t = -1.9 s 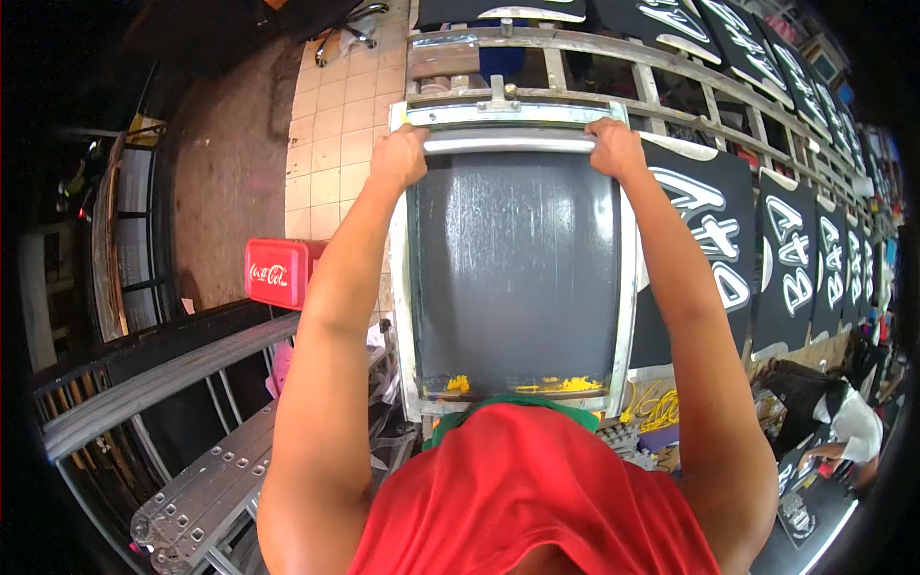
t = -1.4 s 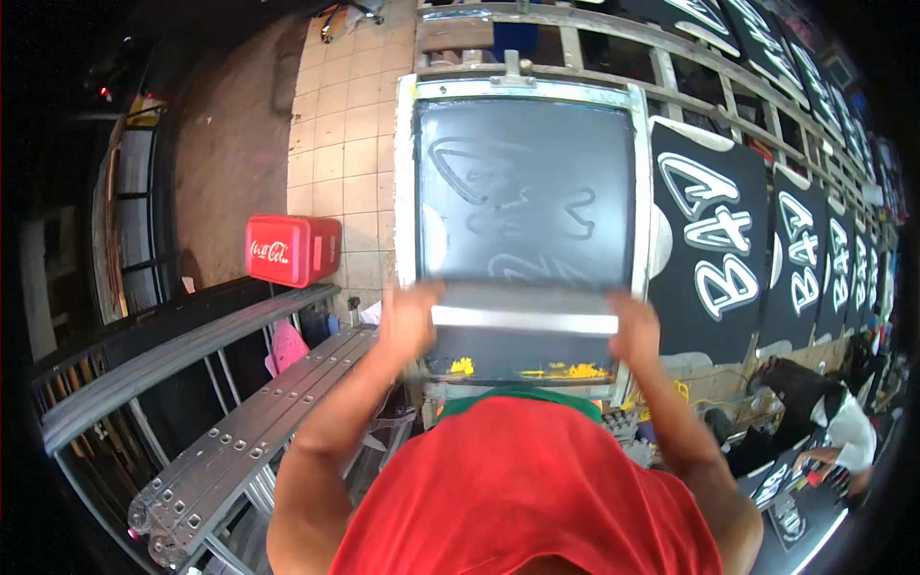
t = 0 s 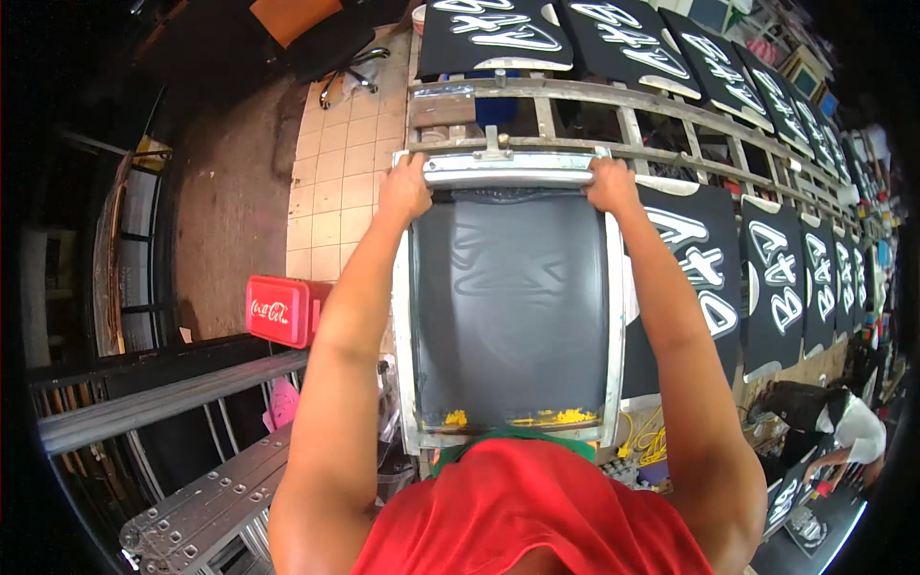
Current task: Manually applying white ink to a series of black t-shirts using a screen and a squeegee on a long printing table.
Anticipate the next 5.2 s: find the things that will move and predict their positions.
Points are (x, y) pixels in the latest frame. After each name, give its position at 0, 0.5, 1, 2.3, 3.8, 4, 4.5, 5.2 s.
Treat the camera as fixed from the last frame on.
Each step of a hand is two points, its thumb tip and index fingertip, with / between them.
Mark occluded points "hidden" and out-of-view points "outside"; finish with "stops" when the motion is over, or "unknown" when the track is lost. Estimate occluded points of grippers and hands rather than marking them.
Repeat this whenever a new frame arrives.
metal-framed printing screen: (510, 295) (510, 295) (510, 295) (589, 296) (663, 283) (665, 280) (682, 281) (678, 279)
aluminium-handled squeegee: (509, 178) (501, 170) (509, 222) (542, 301) (672, 293) stops
left hand: (423, 189)/(422, 161) (417, 180)/(422, 151) (420, 226)/(429, 212) (503, 363)/(490, 354) (650, 347)/(625, 350) (656, 351)/(635, 357) (665, 356)/(652, 363) (655, 358)/(637, 361)
right hand: (584, 186)/(591, 168) (584, 177)/(585, 154) (595, 221)/(588, 208) (683, 375)/(665, 386) (742, 348)/(736, 354) (749, 350)/(740, 359) (760, 350)/(751, 365) (755, 338)/(756, 335)

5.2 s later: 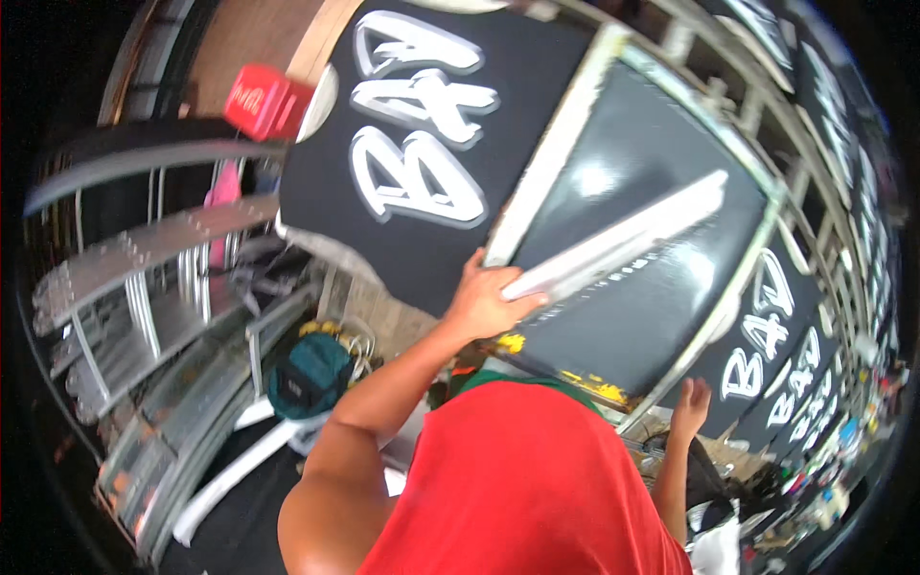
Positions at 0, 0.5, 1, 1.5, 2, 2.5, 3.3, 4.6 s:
metal-framed printing screen: (640, 237) (619, 236) stops
aluminium-handled squeegee: (618, 241) (675, 216) (647, 233) (678, 197) (699, 136) (562, 362) (588, 324) (674, 215)
left hand: (542, 300)/(521, 290) (592, 160)/(621, 145) (552, 179)/(573, 164) (588, 132)/(604, 121) (621, 80)/(628, 68) (483, 306)/(501, 298) (501, 274)/(523, 259) (578, 144)/(603, 130)
right hand: (691, 379)/(694, 377) (737, 266)/(739, 240) (704, 288)/(705, 262) (737, 259)/(737, 242) (752, 202)/(751, 191) (628, 394)/(634, 374) (657, 361)/(662, 337) (734, 275)/(737, 260)

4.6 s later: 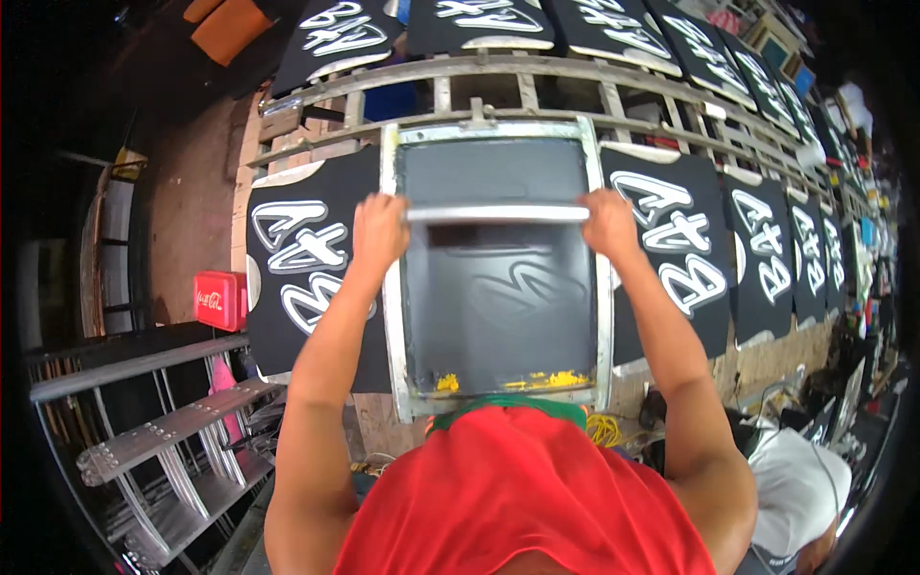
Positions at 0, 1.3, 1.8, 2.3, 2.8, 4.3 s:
metal-framed printing screen: (497, 262) (497, 262) (497, 262) (502, 259) (639, 257) (676, 249)
aluminium-handled squeegee: (496, 216) (498, 185) (508, 385) (459, 269) (633, 266) (663, 182)
left hand: (400, 221)/(406, 202) (407, 189)/(414, 179) (425, 389)/(434, 368) (424, 331)/(409, 324) (600, 329)/(580, 324) (606, 181)/(613, 162)
right hand: (589, 216)/(583, 203) (576, 187)/(571, 175) (592, 381)/(590, 364) (618, 331)/(604, 349) (707, 332)/(717, 324) (711, 188)/(700, 175)

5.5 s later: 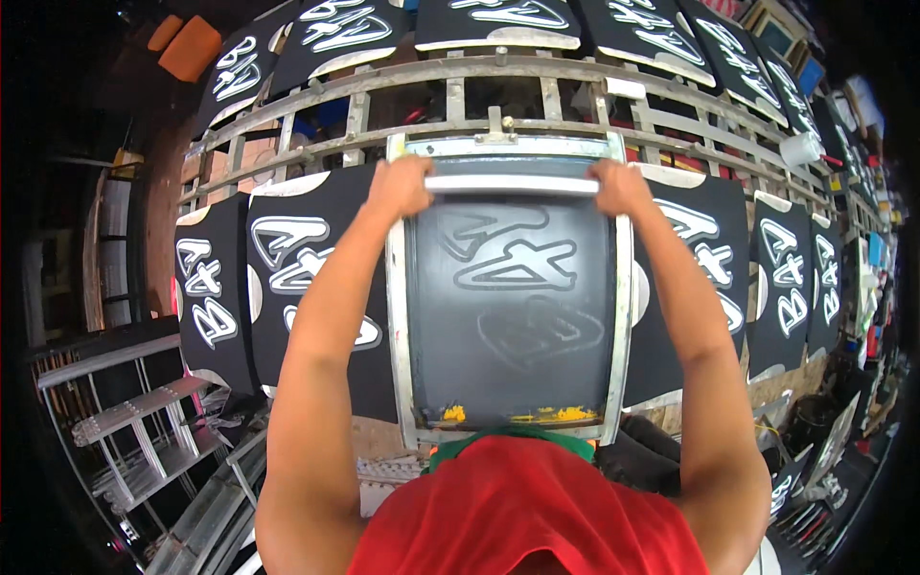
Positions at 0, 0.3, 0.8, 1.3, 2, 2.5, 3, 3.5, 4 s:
aluminium-handled squeegee: (510, 185) (514, 221) (513, 315) (514, 331) (505, 235) (513, 351) (517, 161) (509, 159) (515, 277)
left hand: (428, 178)/(431, 162) (423, 230)/(430, 213) (415, 315)/(430, 295) (420, 334)/(429, 309) (414, 241)/(423, 221) (414, 351)/(422, 333) (427, 167)/(429, 139) (420, 165)/(427, 137) (418, 285)/(425, 264)
right hand: (602, 185)/(595, 170) (605, 228)/(597, 211) (609, 322)/(599, 298) (607, 329)/(596, 307) (600, 240)/(591, 221) (607, 355)/(597, 336) (594, 178)/(598, 152) (595, 170)/(592, 143) (603, 285)/(597, 268)

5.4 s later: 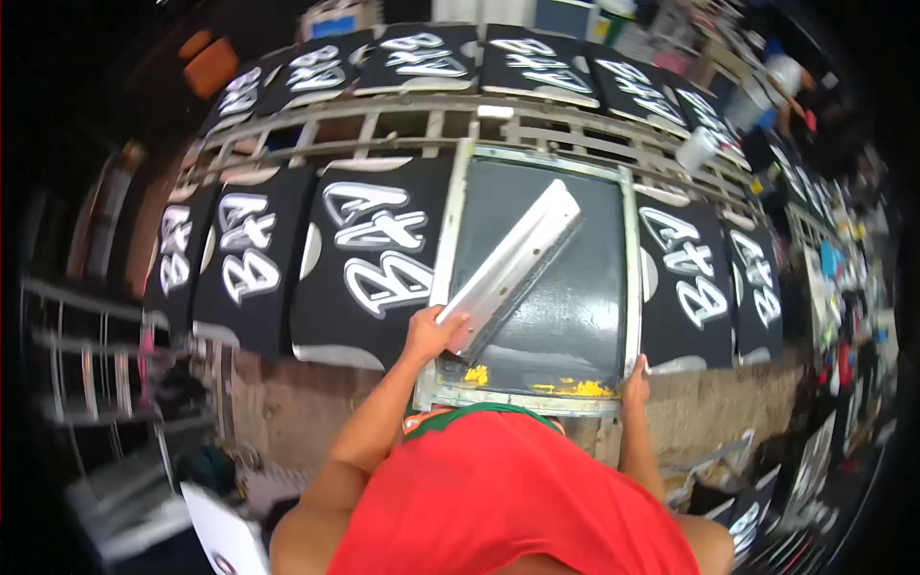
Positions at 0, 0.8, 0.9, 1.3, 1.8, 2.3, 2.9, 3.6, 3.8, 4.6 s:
aluminium-handled squeegee: (512, 266) (527, 260) (530, 258) (558, 239) (548, 179) (556, 295) (586, 270) (553, 179) (548, 190) (547, 180)
left hand: (454, 313)/(443, 312) (499, 298)/(477, 302) (499, 298)/(478, 300) (505, 240)/(502, 224) (484, 173)/(485, 169) (480, 307)/(477, 302) (505, 256)/(509, 251) (486, 175)/(490, 166) (482, 186)/(487, 179) (482, 179)/(483, 171)
right hand: (635, 351)/(621, 375) (641, 333)/(634, 348) (641, 334)/(638, 345) (620, 246)/(614, 225) (605, 191)/(602, 181) (617, 285)/(610, 275) (645, 296)/(640, 286) (608, 192)/(603, 180) (608, 201)/(599, 191) (609, 194)/(605, 186)

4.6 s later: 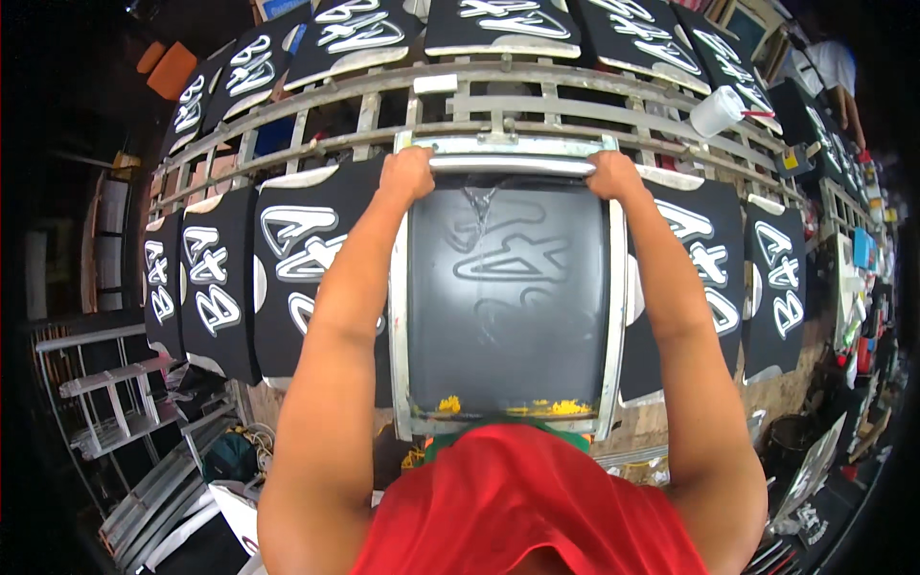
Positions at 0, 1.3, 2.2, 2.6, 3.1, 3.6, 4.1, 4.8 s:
aluminium-handled squeegee: (510, 165) (514, 351) (511, 376) (515, 252) (513, 157) (518, 157) (517, 168) (517, 396)
left hand: (425, 175)/(427, 163) (421, 348)/(431, 322) (418, 373)/(428, 349) (412, 250)/(419, 230) (424, 159)/(434, 128) (424, 158)/(439, 133) (426, 169)/(435, 156) (430, 402)/(432, 386)
right hand: (596, 178)/(592, 166) (604, 354)/(594, 329) (598, 378)/(589, 356) (613, 264)/(609, 246) (594, 177)/(599, 145) (599, 170)/(596, 148) (600, 179)/(596, 165) (604, 399)/(624, 379)

